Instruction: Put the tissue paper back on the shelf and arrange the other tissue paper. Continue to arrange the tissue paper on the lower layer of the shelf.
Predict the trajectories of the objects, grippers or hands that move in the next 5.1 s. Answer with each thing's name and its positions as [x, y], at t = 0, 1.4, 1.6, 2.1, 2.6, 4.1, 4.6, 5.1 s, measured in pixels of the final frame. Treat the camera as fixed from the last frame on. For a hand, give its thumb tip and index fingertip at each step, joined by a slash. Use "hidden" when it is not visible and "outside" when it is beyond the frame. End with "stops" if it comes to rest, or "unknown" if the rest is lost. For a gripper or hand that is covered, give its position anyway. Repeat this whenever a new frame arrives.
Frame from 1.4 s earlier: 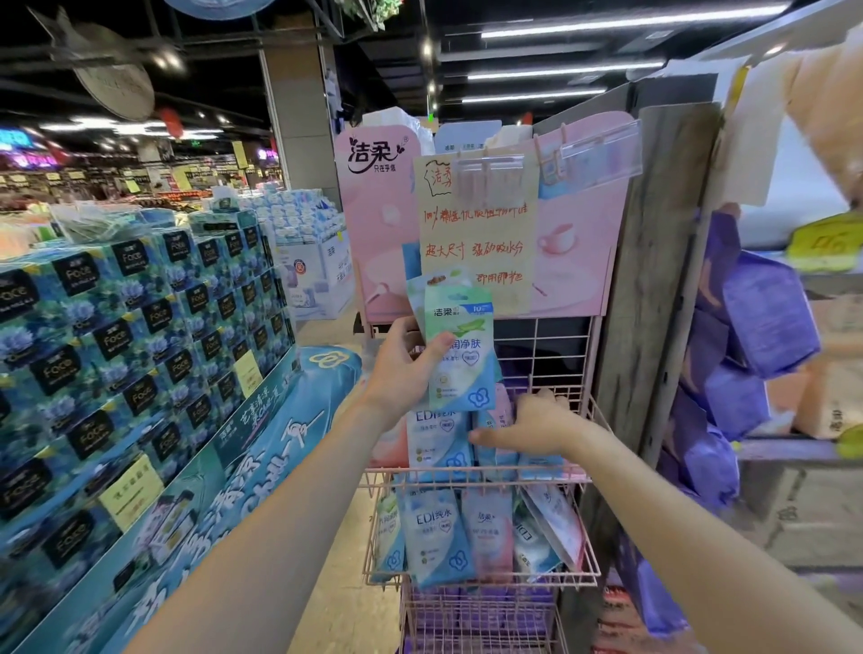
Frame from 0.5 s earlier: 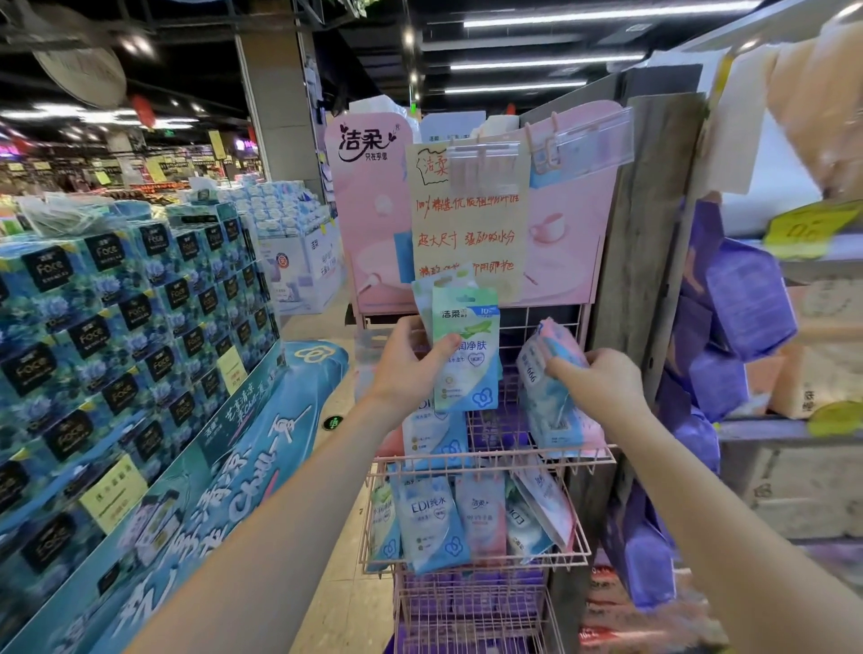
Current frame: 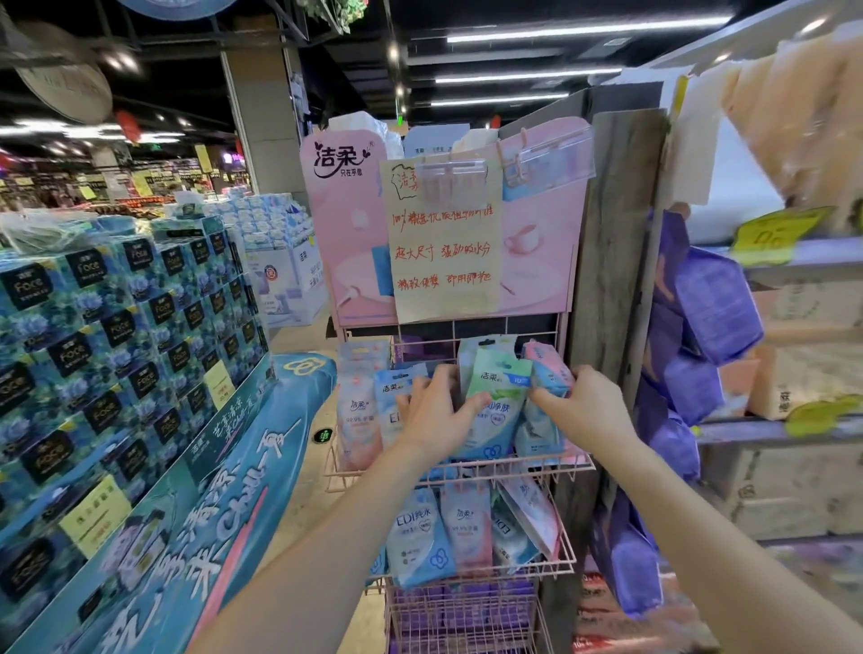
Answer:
bunch of green wet wipe packs: [492, 401] [475, 383] [478, 389] [478, 389] [476, 397] [479, 406] stops
pink wet wipe pack: [467, 523] [467, 523] [467, 523] [467, 523] [467, 523] [449, 548] [396, 587] [380, 569]
pink wet wipe pack: [531, 512] [531, 512] [531, 512] [531, 512] [531, 512] [531, 512] [472, 515] [488, 513]
left hand: [487, 391]/[465, 378] [477, 386]/[451, 348] [487, 392]/[446, 363] [489, 396]/[444, 350] [471, 400]/[435, 359] [452, 553]/[445, 541] [396, 598]/[389, 575] [377, 585]/[372, 560]
right hand: [535, 390]/[561, 391] [490, 403]/[492, 363] [500, 404]/[503, 375] [506, 397]/[508, 380] [494, 416]/[497, 377] [470, 590]/[479, 538] [474, 537]/[483, 527] [487, 530]/[500, 516]

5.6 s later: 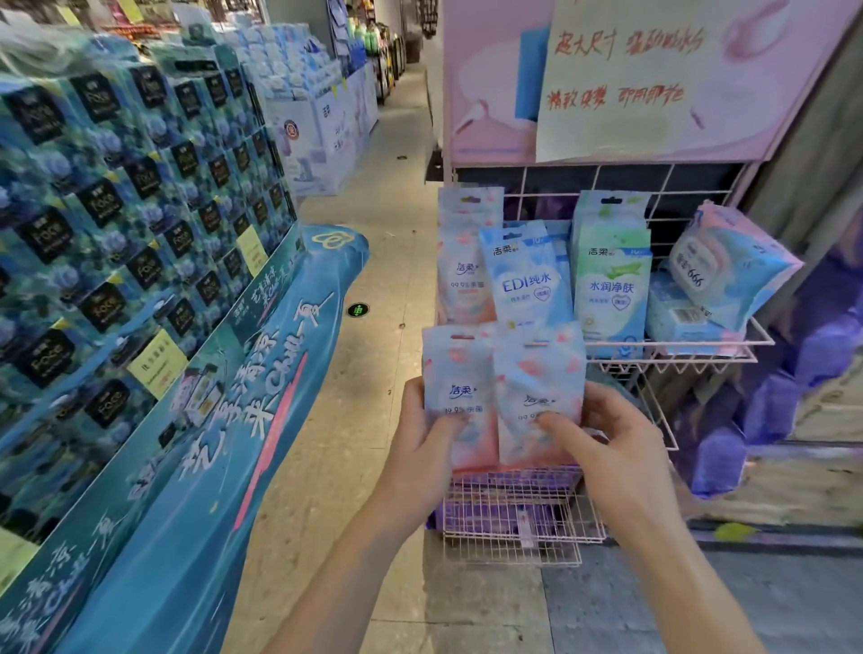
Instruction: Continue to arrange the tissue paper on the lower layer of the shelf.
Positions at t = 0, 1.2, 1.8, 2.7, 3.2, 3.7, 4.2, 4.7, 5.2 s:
pink wet wipe pack: [460, 398] [476, 261] [472, 288] [458, 290] stops
pink wet wipe pack: [539, 394] [478, 259] hidden hidden hidden hidden hidden hidden hidden
blue EDI hanging wipe pack: [515, 407] [515, 407] [515, 407] [497, 430] [446, 435] [460, 452] [508, 392] [509, 308] [551, 262]
blue EDI hanging wipe pack: hidden hidden hidden hidden [492, 398] [528, 440] [626, 342] [552, 273] [547, 257]
left hand: [457, 419]/[452, 389] [469, 275]/[444, 232] [471, 306]/[429, 269] [494, 415]/[479, 408] [442, 421]/[427, 417] [458, 447]/[446, 435] [507, 393]/[508, 377] [517, 310]/[513, 296] [556, 262]/[535, 233]
right hand: [543, 420]/[554, 387] [497, 296]/[497, 247] [539, 303]/[540, 275] [518, 463]/[515, 455] [504, 407]/[516, 414] [553, 463]/[554, 462] [655, 384]/[648, 342] [569, 312]/[567, 300] [585, 282]/[584, 253]

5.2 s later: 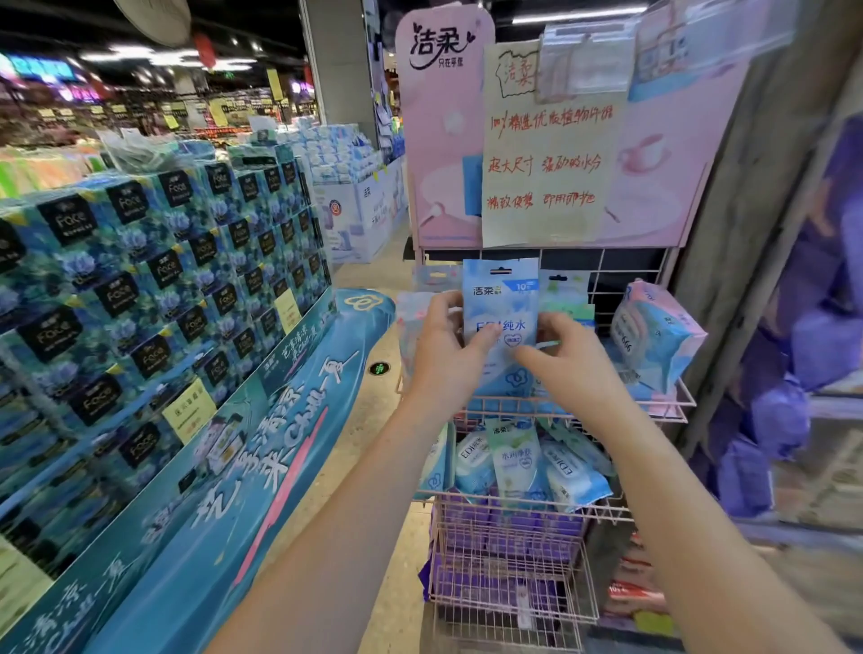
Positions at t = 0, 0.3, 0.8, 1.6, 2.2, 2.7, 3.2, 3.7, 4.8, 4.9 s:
blue EDI hanging wipe pack: [500, 326] [501, 337] [501, 363] stops
blue EDI hanging wipe pack: [503, 324] [500, 316] [495, 303] stops
green wet wipe pack: [518, 465] [518, 465] [518, 465] [512, 454] [493, 461] [491, 486] [486, 493] [480, 505] [386, 486] [380, 483]
green wet wipe pack: [580, 445] [580, 445] [580, 445] [580, 445] [580, 445] [564, 440] [532, 458] [491, 461] [383, 482] [377, 480]
green wet wipe pack: [434, 465] [434, 465] [434, 465] [434, 465] [434, 465] [434, 465] [434, 465] [434, 465] [435, 445] [435, 446]
left hand: [493, 326]/[472, 303] [496, 339]/[480, 322] [501, 363]/[463, 342] [498, 483]/[487, 467] [486, 460]/[488, 456] [478, 477]/[468, 477] [474, 483]/[470, 481] [483, 476]/[474, 464] [384, 486]/[366, 472] [377, 483]/[360, 470]
right hand: [516, 344]/[517, 320] [513, 357]/[529, 352] [515, 374]/[526, 372] [524, 461]/[540, 454] [508, 464]/[508, 454] [581, 460]/[588, 451] [549, 494]/[547, 489] [505, 496]/[489, 475] [423, 453]/[456, 456] [421, 458]/[454, 452]

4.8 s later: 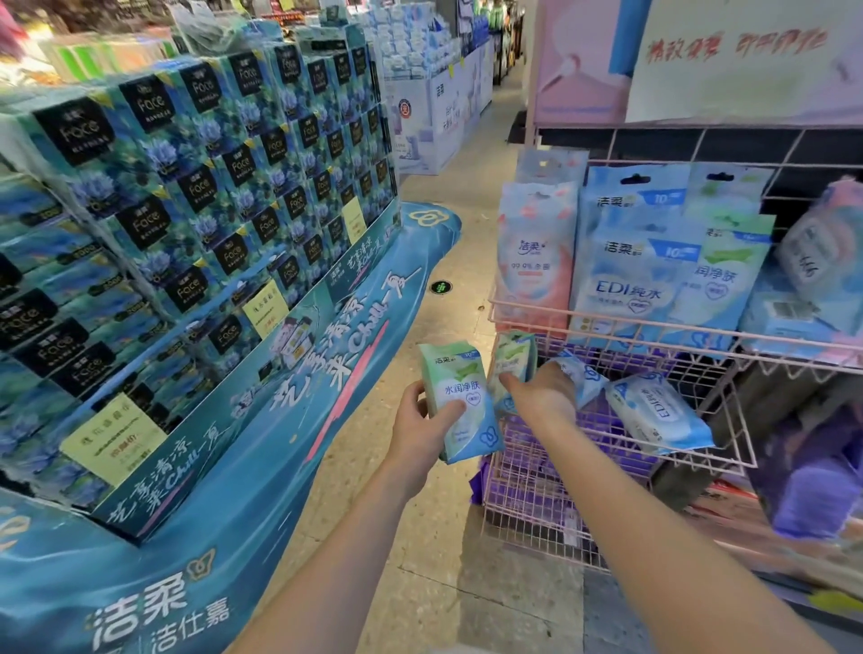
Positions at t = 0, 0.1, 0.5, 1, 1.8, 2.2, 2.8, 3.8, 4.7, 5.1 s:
green wet wipe pack: [461, 401] [454, 397] [438, 388] [422, 395] [518, 370] [774, 254] [751, 243] [742, 261] hidden hidden
green wet wipe pack: [457, 396] [449, 393] [438, 387] [429, 394] [530, 372] [781, 263] [747, 251] [740, 266] hidden hidden
green wet wipe pack: [512, 367] [512, 367] [512, 367] [466, 409] [542, 374] [813, 265] [753, 259] [746, 270] stops
left hand: [460, 400]/[441, 384] [453, 396]/[435, 381] [439, 384]/[419, 371] [436, 389]/[423, 379] [525, 384]/[490, 325] [744, 295]/[709, 212] [738, 269]/[672, 228] [747, 262]/[704, 220] [602, 428]/[598, 426] [575, 420]/[569, 398]
right hand: [501, 373]/[535, 381] [497, 378]/[532, 376] [525, 364]/[538, 356] [485, 415]/[492, 397] [540, 393]/[556, 341] [788, 308]/[821, 210] [767, 255]/[776, 214] [743, 254]/[737, 204] [666, 434]/[685, 412] [642, 425]/[679, 418]

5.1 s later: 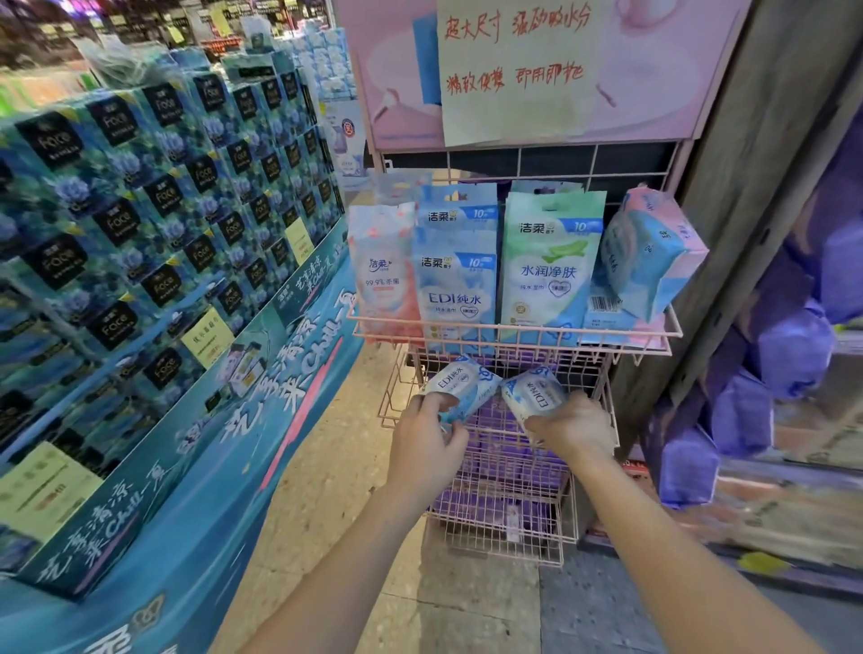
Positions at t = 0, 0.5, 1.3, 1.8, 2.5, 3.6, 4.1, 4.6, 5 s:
small blue EDI wipes pack: [535, 399] [476, 391] [404, 382] [393, 376] [419, 362] [433, 355] [431, 363] stops
small blue EDI wipes pack: [461, 388] [429, 391] [459, 375] [457, 390] [471, 394] [459, 393] [443, 389] [433, 385] [438, 400]
left hand: [458, 421]/[452, 400] [469, 391]/[454, 383] [384, 378]/[374, 372] [376, 378]/[371, 362] [403, 367]/[393, 335] [414, 372]/[410, 343] [411, 386]/[399, 376] [424, 384]/[404, 380] [422, 389]/[406, 382]
right hand: [526, 419]/[563, 408] [447, 428]/[486, 401] [425, 405]/[443, 388] [483, 379]/[492, 368] [477, 403]/[503, 382] [467, 393]/[479, 377] [452, 396]/[466, 365] [444, 387]/[454, 366] [445, 397]/[448, 393]

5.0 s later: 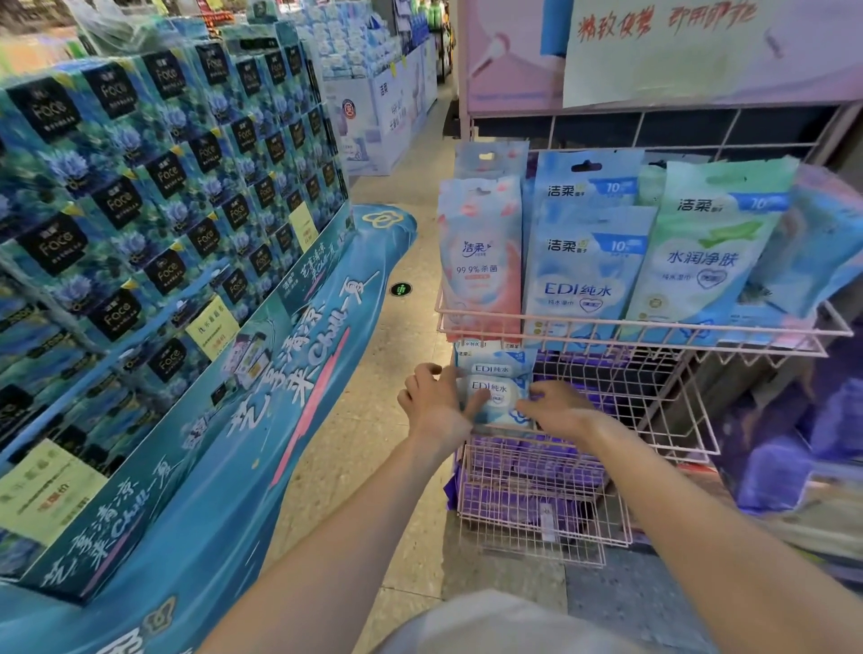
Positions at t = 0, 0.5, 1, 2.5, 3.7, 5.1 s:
thick pink and blue wipes pack: [813, 245] [813, 245] [813, 245] [687, 467] [643, 372] [660, 382]
left hand: [486, 389]/[464, 380] [525, 396]/[505, 369] [657, 411]/[639, 373] [699, 489]/[648, 418] [628, 373]/[609, 371] [636, 411]/[604, 370]
right hand: [514, 398]/[514, 393] [549, 404]/[560, 371] [771, 339]/[799, 303] [731, 500]/[734, 451] [683, 379]/[689, 368] [727, 311]/[769, 274]

